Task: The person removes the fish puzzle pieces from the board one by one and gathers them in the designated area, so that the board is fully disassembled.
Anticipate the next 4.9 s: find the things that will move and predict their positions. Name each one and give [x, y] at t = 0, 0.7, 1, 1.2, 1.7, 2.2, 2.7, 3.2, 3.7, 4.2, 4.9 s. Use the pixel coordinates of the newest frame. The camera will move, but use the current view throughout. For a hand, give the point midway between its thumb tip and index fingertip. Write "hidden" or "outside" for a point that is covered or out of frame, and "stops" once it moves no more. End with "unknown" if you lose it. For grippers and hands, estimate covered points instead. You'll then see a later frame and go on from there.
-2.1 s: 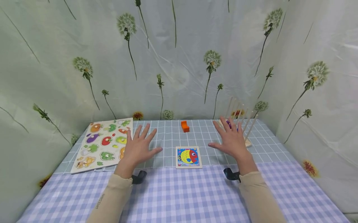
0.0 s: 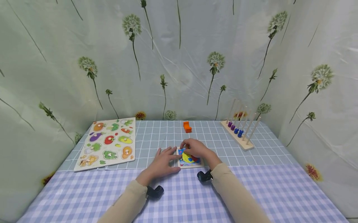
blue corner puzzle piece with yellow patch: [182, 151] [182, 151] [182, 151] [182, 151] [182, 151] [182, 149] [182, 148] [196, 143] [208, 145] stops
right hand: [180, 151] [179, 151] [180, 152] [181, 152] [181, 151] [180, 149] [181, 145] [194, 140] [207, 142] [205, 145] [204, 143]

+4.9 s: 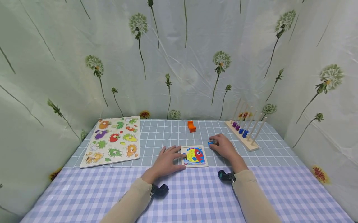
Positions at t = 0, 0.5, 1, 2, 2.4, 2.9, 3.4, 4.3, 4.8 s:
yellow, red and blue edge puzzle piece: [194, 151] [194, 151] [194, 151] [192, 151] [192, 150] [192, 149] [196, 145] [219, 141] [220, 145]
right hand: [208, 143] [195, 145] [187, 152] [186, 152] [187, 152] [186, 149] [192, 144] [216, 140] [219, 144]

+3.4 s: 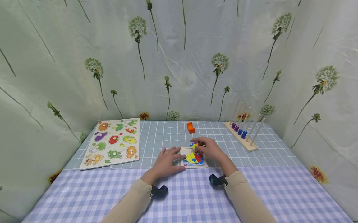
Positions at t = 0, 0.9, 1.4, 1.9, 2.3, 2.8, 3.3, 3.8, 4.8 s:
yellow, red and blue edge puzzle piece: [195, 146] [218, 142] [219, 145] stops
right hand: [192, 145] [216, 141] [219, 145] [220, 146] [220, 144] [207, 143] [195, 151] [194, 155] [194, 154]

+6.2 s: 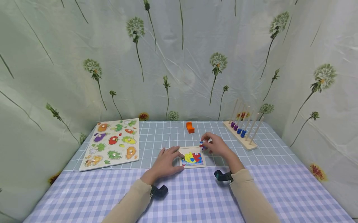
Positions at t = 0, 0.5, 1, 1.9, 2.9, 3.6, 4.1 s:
blue and red corner puzzle piece with fish eye: [202, 145] [213, 140] [226, 139] [230, 144] stops
right hand: [201, 143] [212, 138] [223, 139] [230, 145] [223, 138] [196, 143] [184, 156]

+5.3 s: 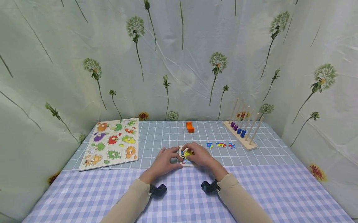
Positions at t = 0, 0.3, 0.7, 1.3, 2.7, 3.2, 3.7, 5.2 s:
yellow and blue puzzle piece with black tail marking: [186, 154] [186, 154] [185, 154] [192, 148] [211, 152] stops
right hand: [183, 155] [182, 155] [182, 154] [190, 147] [210, 153] [209, 151] [197, 153] [188, 154]

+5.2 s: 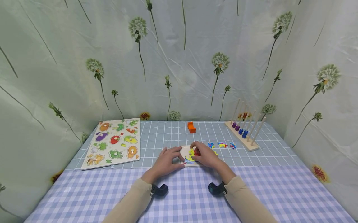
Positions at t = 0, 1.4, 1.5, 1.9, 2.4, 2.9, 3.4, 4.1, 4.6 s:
yellow fish-belly puzzle piece: [193, 153] [204, 146] [207, 146] [214, 145] [222, 149] [223, 152] [223, 153] [223, 154] hidden
right hand: [190, 154] [203, 146] [205, 145] [212, 144] [220, 148] [222, 151] [223, 150] [215, 147] [204, 149]

